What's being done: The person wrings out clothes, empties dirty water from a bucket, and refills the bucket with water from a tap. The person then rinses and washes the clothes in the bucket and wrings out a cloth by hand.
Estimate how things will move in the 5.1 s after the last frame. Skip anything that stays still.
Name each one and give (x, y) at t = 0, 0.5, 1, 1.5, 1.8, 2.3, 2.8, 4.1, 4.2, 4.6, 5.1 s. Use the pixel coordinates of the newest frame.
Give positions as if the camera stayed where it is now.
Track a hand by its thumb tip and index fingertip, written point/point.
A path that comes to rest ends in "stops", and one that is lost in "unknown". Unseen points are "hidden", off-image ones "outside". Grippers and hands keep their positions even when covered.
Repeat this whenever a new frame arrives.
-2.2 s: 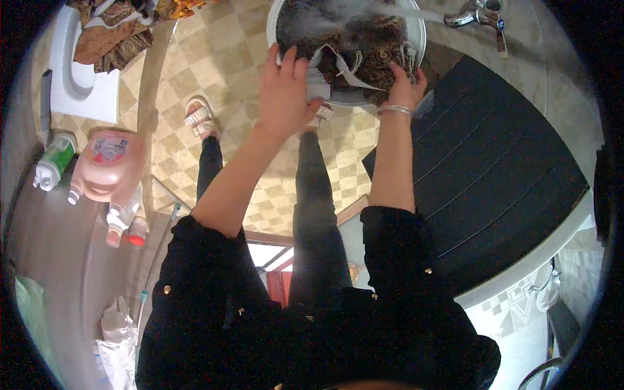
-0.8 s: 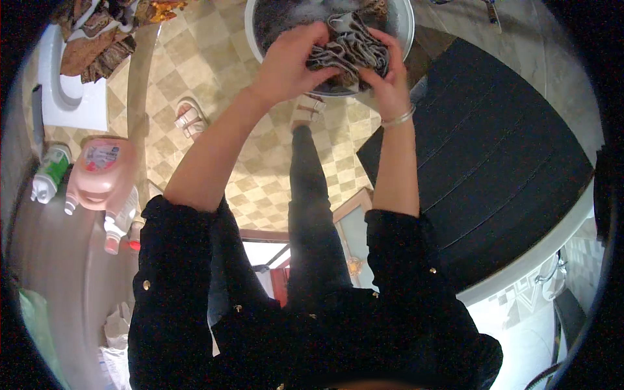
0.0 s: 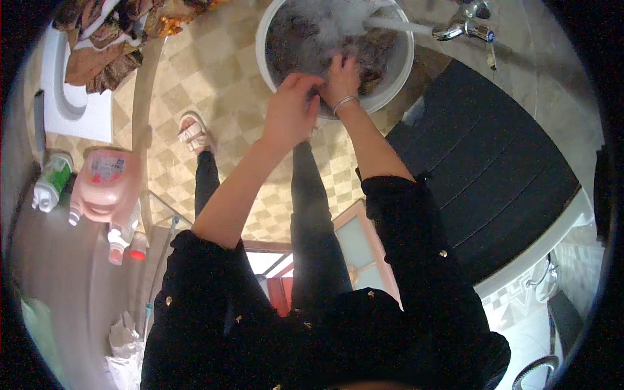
brown patterned curtain with white header tape: (356, 54) (361, 37) (361, 55) (336, 42) (354, 70) (364, 99) (374, 81) (361, 36) (365, 27) (342, 29) (368, 51)
left hand: (320, 101)/(324, 79) (477, 90)/(480, 79) (371, 23)/(394, 11) (186, 250)/(189, 250) (204, 267)/(206, 265) (317, 145)/(306, 92) (371, 149)/(364, 113) (211, 236)/(205, 224) (213, 235)/(209, 224) (207, 264)/(201, 254) (179, 306)/(169, 300)
right hand: (320, 81)/(331, 58) (325, 73)/(331, 49) (328, 75)/(339, 44) (335, 77)/(358, 53) (383, 113)/(426, 96) (394, 138)/(448, 121) (395, 100)/(443, 88) (309, 64)/(326, 41) (331, 54)/(343, 39) (325, 47)/(350, 26) (400, 67)/(427, 55)

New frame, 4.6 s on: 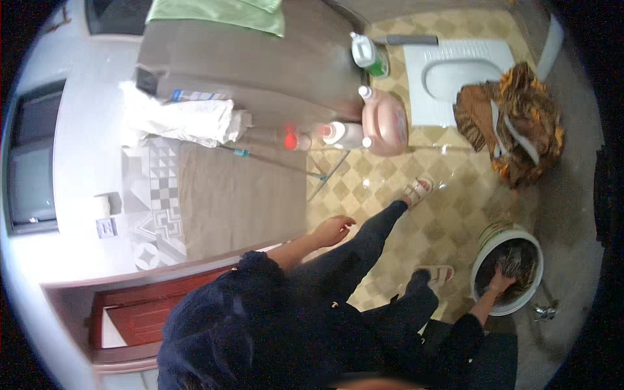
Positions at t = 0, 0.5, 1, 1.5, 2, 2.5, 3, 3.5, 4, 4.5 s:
brown patterned curtain with white header tape: (511, 267) (511, 287) (511, 293) (521, 276) (500, 290) (507, 301) (509, 337) (511, 339) (513, 341) (440, 373)
light green towel: (219, 14) (219, 14) outside (196, 21) (353, 200) (455, 250) (434, 331) (455, 325) (454, 323) (499, 313)
left hand: (347, 230)/(353, 223) (308, 205)/(313, 196) (180, 12)/outside outside (314, 47)/(317, 34) (401, 309)/(404, 293) (464, 377)/(475, 356) (503, 374)/(526, 358) (465, 305)/(464, 289) unknown
right hand: (499, 263)/(513, 271) (509, 306)/(519, 315) (503, 317)/(522, 328) (508, 314)/(524, 321) (501, 314)/(517, 318) (490, 309)/(509, 326) (468, 331)/(493, 327) (466, 333)/(484, 320) (448, 382)/(462, 374) (403, 368)/(444, 369)

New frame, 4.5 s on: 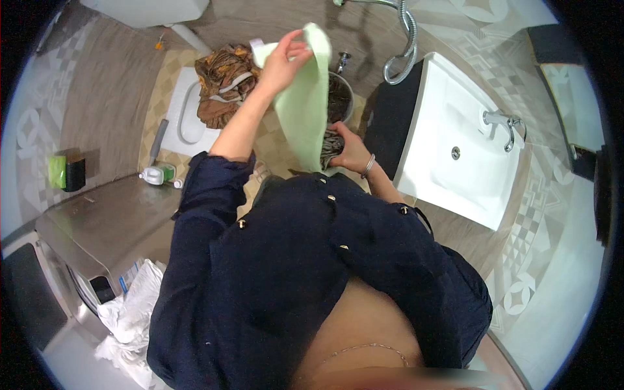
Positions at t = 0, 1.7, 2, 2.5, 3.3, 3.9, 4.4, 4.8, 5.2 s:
brown patterned curtain with white header tape: (334, 132) hidden (300, 89) (312, 86) hidden hidden (356, 90) (340, 85) (329, 81)
light green towel: (304, 102) (344, 123) (344, 122) (347, 127) (337, 104) (314, 103) (322, 120) (333, 125) (329, 119)
left hand: (309, 55)/(297, 35) (310, 130)/(301, 104) (313, 135)/(301, 116) (311, 132)/(305, 94) (319, 129)/(316, 110) (290, 123)/(291, 105) (307, 143)/(315, 119) (322, 138)/(324, 110) (316, 134)/(316, 112)
right hand: (332, 159)/(333, 130) (339, 163)/(333, 140) (345, 159)/(337, 135) (347, 168)/(332, 146) (355, 96)/(347, 74) (362, 91)/(365, 74) (327, 93)/(319, 90) (333, 96)/(326, 95) (355, 87)/(342, 81)

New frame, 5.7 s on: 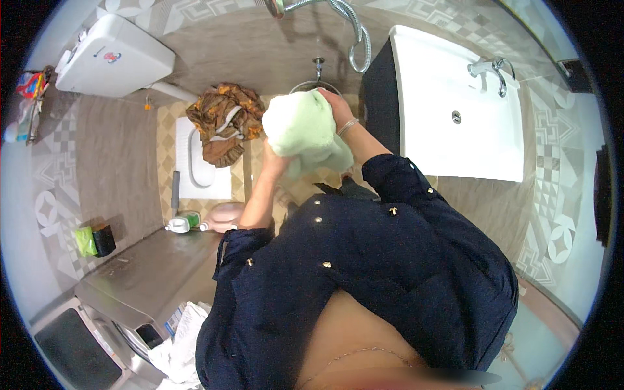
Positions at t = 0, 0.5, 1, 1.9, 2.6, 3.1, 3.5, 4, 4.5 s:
brown patterned curtain with white header tape: (315, 91) (327, 91) (310, 108) (297, 97) (315, 96) (330, 95) (325, 99) (321, 119) (320, 118)
light green towel: (304, 129) (315, 135) (348, 155) (290, 118) (305, 103) (290, 91) (285, 95) (295, 95) (291, 84)
left hand: (300, 153)/(292, 126) (310, 147)/(308, 126) (338, 167)/(338, 150) (323, 130)/(310, 115) (302, 118)/(282, 96) (305, 106)/(287, 92) (303, 106)/(292, 95) (310, 108)/(293, 97) (286, 91)/(291, 78)
right hand: (321, 88)/(312, 98) (283, 104)/(289, 108) (323, 136)/(331, 131) (317, 110)/(308, 106) (300, 130)/(293, 133) (326, 116)/(317, 106) (305, 143)/(306, 139) (281, 164)/(293, 159) (304, 161)/(311, 162)

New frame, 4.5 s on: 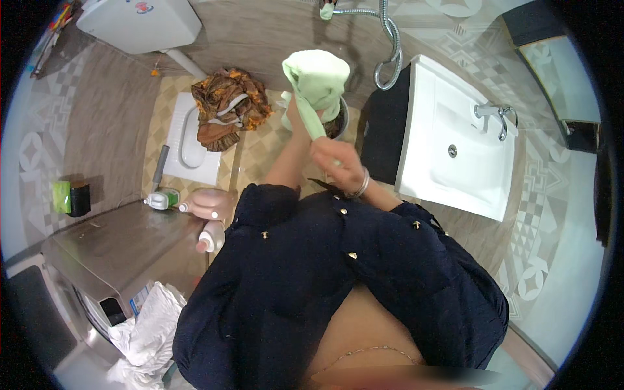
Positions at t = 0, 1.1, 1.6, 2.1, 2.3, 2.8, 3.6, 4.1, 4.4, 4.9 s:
brown patterned curtain with white header tape: (334, 122) (315, 103) hidden hidden hidden hidden hidden hidden (319, 101) (340, 97)
light green towel: (315, 84) (353, 115) (348, 129) (344, 119) (345, 118) (348, 119) (363, 109) (360, 120) (331, 138) (304, 171)
left hand: (305, 90)/(312, 78) (307, 127)/(306, 130) (296, 119)/(314, 123) (298, 125)/(290, 114) (287, 129)/(292, 118) (284, 114)/(280, 112) (303, 117)/(310, 132) (286, 163)/(291, 177) (267, 81)/(275, 89) (310, 99)/(325, 105)
right hand: (316, 158)/(320, 162) (376, 97)/(361, 88) unknown

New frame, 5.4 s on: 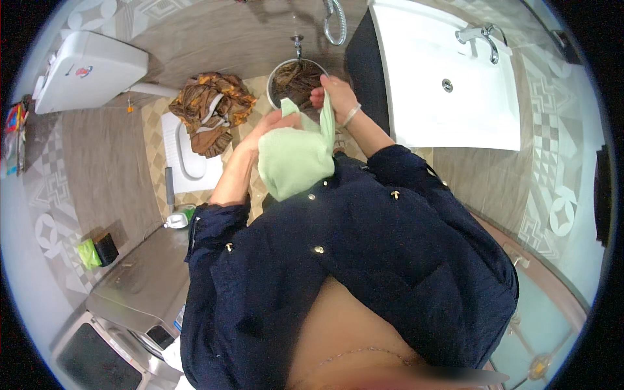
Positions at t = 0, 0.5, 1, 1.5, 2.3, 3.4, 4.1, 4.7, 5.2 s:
brown patterned curtain with white header tape: (298, 88) (294, 89) (301, 99) (296, 95) (279, 103) (299, 77) (292, 87) (311, 86) (313, 88)
light green towel: (295, 156) (297, 159) (293, 167) (293, 174) (296, 172) (296, 167) (290, 163) (280, 158) (279, 160)
left hand: (294, 114)/(298, 123) (296, 127)/(304, 124) (292, 132)/(296, 131) (264, 120)/(275, 120) (191, 135)/(201, 141) (305, 114)/(304, 107) (275, 101)/(285, 112) (281, 134)/(270, 118) (279, 138)/(277, 120)
right hand: (322, 75)/(318, 84) (315, 71)/(317, 79) (352, 83)/(351, 88) (254, 134)/(262, 130) (267, 159)/(268, 163) (267, 123)/(270, 114) (291, 114)/(296, 118) (286, 124)/(283, 122) (290, 137)/(289, 139)

